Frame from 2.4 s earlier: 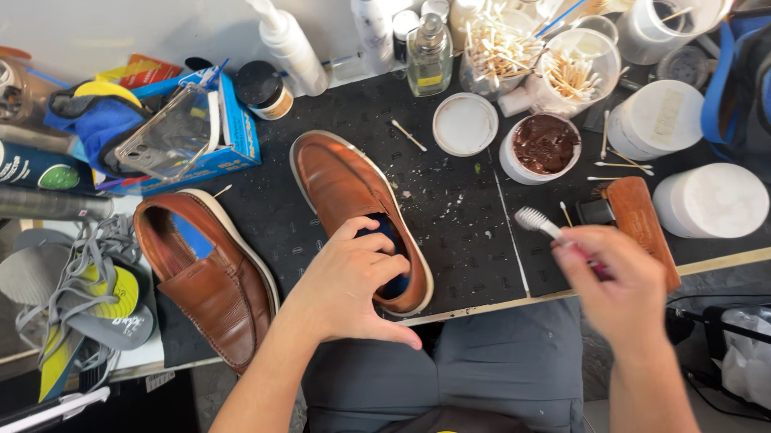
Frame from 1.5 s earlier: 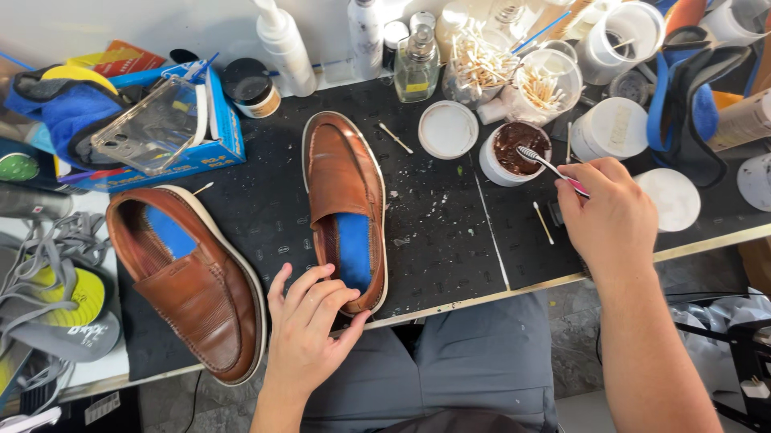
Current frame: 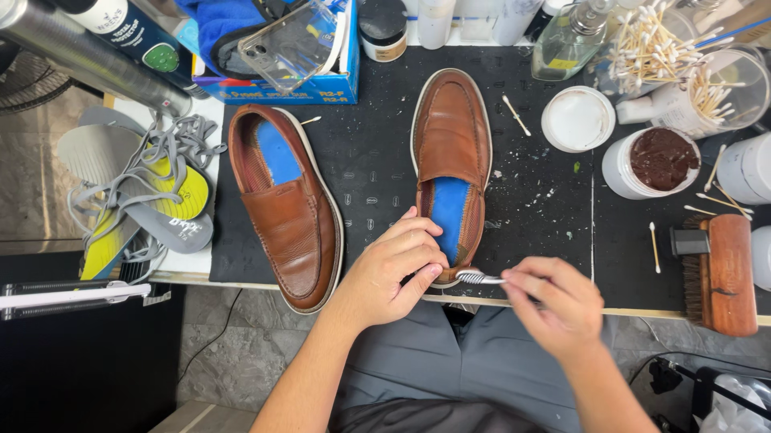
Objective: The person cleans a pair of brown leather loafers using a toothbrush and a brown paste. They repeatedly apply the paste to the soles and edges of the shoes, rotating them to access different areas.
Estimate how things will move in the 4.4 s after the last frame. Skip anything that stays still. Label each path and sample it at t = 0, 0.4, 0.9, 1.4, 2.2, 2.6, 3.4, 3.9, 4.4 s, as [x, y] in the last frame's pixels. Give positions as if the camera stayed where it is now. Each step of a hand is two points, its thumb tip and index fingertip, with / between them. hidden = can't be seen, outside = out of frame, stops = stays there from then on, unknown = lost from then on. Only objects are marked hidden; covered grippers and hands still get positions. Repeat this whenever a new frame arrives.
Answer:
white and pink toothbrush: [506, 281] [509, 279] [503, 285] [501, 272] [496, 279] [504, 278] [513, 270] [632, 238] [705, 181]
left hand: [439, 266]/[441, 266] [441, 264]/[445, 264] [442, 265]/[443, 267] [441, 266]/[443, 267] [441, 265]/[444, 266] [440, 267]/[443, 266] [442, 267]/[445, 267] [448, 317]/[448, 240] [434, 299]/[449, 262]
right hand: [508, 280]/[510, 273] [505, 277]/[511, 268] [503, 284]/[505, 276] [506, 273]/[507, 265] [501, 279]/[503, 270] [504, 275]/[504, 267] [508, 268]/[513, 263] [626, 236]/[633, 228] [711, 191]/[713, 188]

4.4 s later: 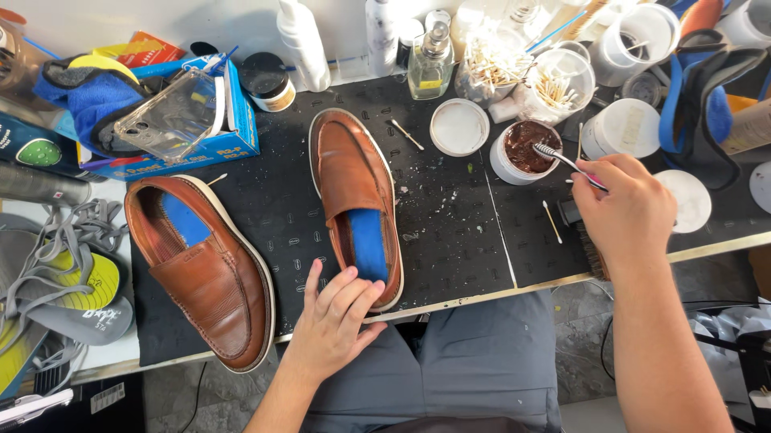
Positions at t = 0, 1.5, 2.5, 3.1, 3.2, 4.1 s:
brown leather loafer: [357, 203] [400, 194] [399, 192] [398, 203] [397, 203] [404, 202]
white and pink toothbrush: [575, 168] [511, 241] [519, 249] [512, 245] [496, 253] [497, 248]
left hand: [381, 326]/[379, 287] [453, 292]/[444, 216] [473, 286]/[454, 225] [467, 294]/[428, 244] [462, 296]/[433, 241] [458, 299]/[412, 235]
right hand: [581, 176]/[582, 173] [516, 241]/[525, 237] [516, 245]/[529, 249] [509, 242]/[517, 240] [498, 248]/[507, 248] [489, 245]/[499, 241]

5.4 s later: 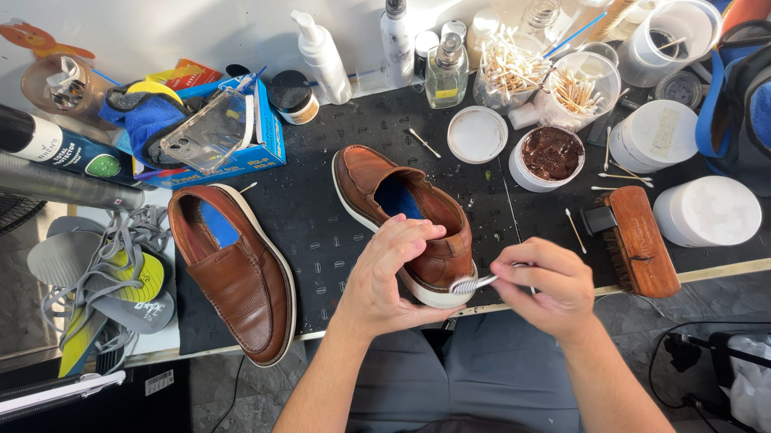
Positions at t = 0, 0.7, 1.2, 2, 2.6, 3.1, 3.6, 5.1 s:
brown leather loafer: [405, 210] [402, 210] [398, 208] [408, 172] [409, 169] [408, 166] [408, 182] [401, 188]
white and pink toothbrush: [495, 278] [603, 198] [595, 174] [513, 253] [528, 254] [509, 252] [508, 235] [495, 224]
left hand: [465, 301]/[422, 243] [454, 301]/[462, 255] [455, 288]/[408, 249] [456, 278]/[478, 198] [455, 280]/[485, 196] [462, 273]/[471, 184] [461, 278]/[427, 195] [449, 286]/[419, 205]
right hand: [494, 276]/[502, 268] [604, 207]/[609, 200] [602, 183]/[602, 177] [517, 254]/[522, 247] [522, 245]/[533, 247] [512, 248]/[523, 247] [500, 237]/[507, 227] [490, 222]/[494, 211]

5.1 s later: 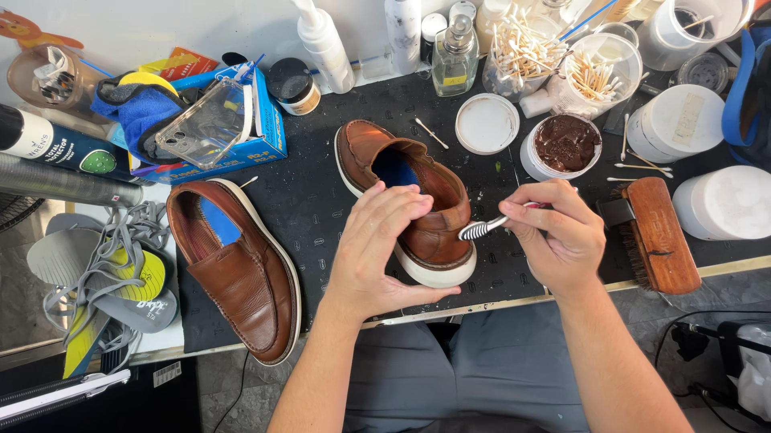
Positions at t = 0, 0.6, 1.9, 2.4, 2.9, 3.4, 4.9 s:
brown leather loafer: [407, 183] [408, 176] [393, 200] [395, 199] [398, 189] [389, 202] [403, 238]
white and pink toothbrush: [506, 219] [532, 235] [471, 224] [544, 239] [531, 278] [542, 271] [600, 178]
left hand: [458, 285]/[427, 202] [474, 272]/[453, 192] [438, 290]/[380, 224] [463, 281]/[438, 253] [457, 213]/[433, 228] [467, 257]/[438, 211] [412, 281]/[368, 225]
right hand: [500, 217]/[505, 206] [512, 230]/[518, 230] [465, 225]/[469, 211] [547, 253]/[544, 235] [536, 294]/[528, 270] [544, 287]/[541, 263] [598, 196]/[608, 183]

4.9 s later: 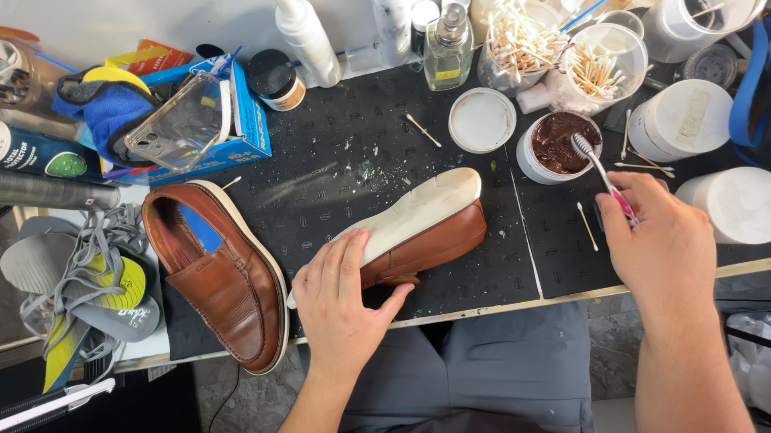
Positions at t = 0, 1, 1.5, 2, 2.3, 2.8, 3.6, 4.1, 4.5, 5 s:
white and pink toothbrush: [605, 178] [499, 241] [437, 277] [448, 267] [425, 279] [482, 254] [499, 236] [490, 237] [492, 249] [497, 230]
right hand: [603, 196]/[614, 183] [487, 267]/[490, 250] [457, 285]/[457, 270] [451, 286]/[453, 278] [442, 292]/[444, 277] [477, 276]/[480, 260] [496, 260]/[500, 241] [491, 258]/[493, 240] [492, 267]/[493, 248] [492, 250]/[493, 240]

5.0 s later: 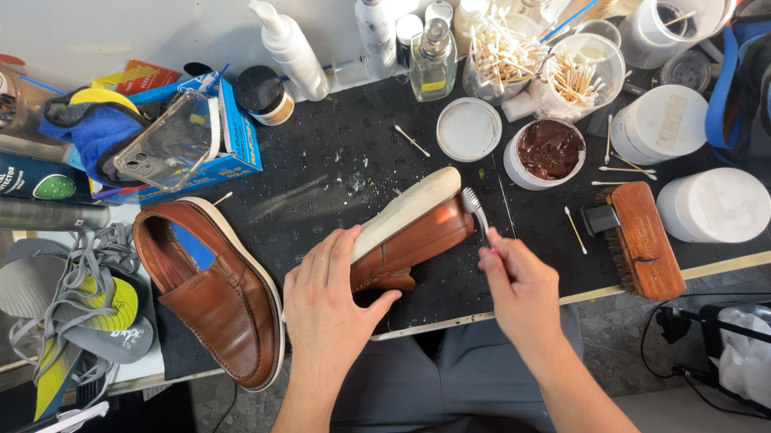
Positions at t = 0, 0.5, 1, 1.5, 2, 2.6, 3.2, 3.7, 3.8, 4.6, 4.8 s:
brown leather loafer: [390, 243] [390, 240] [393, 241] [382, 234] [398, 245] [381, 229] [396, 228] [385, 220] stops
white and pink toothbrush: [487, 232] [489, 226] [507, 257] [524, 256] [495, 293] [593, 189] [608, 191] [509, 299] [503, 300] [490, 268] [497, 273]
left hand: [398, 299]/[353, 228] [400, 299]/[355, 227] [413, 293]/[349, 208] [410, 260]/[442, 184] [392, 263]/[449, 203] [455, 280]/[429, 214] [469, 331]/[456, 293] [448, 316]/[435, 288] [450, 311]/[435, 288] [456, 304]/[427, 270] [455, 310]/[429, 270]
right hand: [482, 252]/[483, 242] [487, 250]/[488, 234] [511, 277]/[507, 260] [526, 277]/[528, 260] [493, 304]/[496, 293] [594, 207]/[604, 195] [610, 208]/[620, 195] [511, 298]/[509, 289] [506, 300]/[504, 291] [491, 273]/[494, 265] [492, 273]/[497, 267]

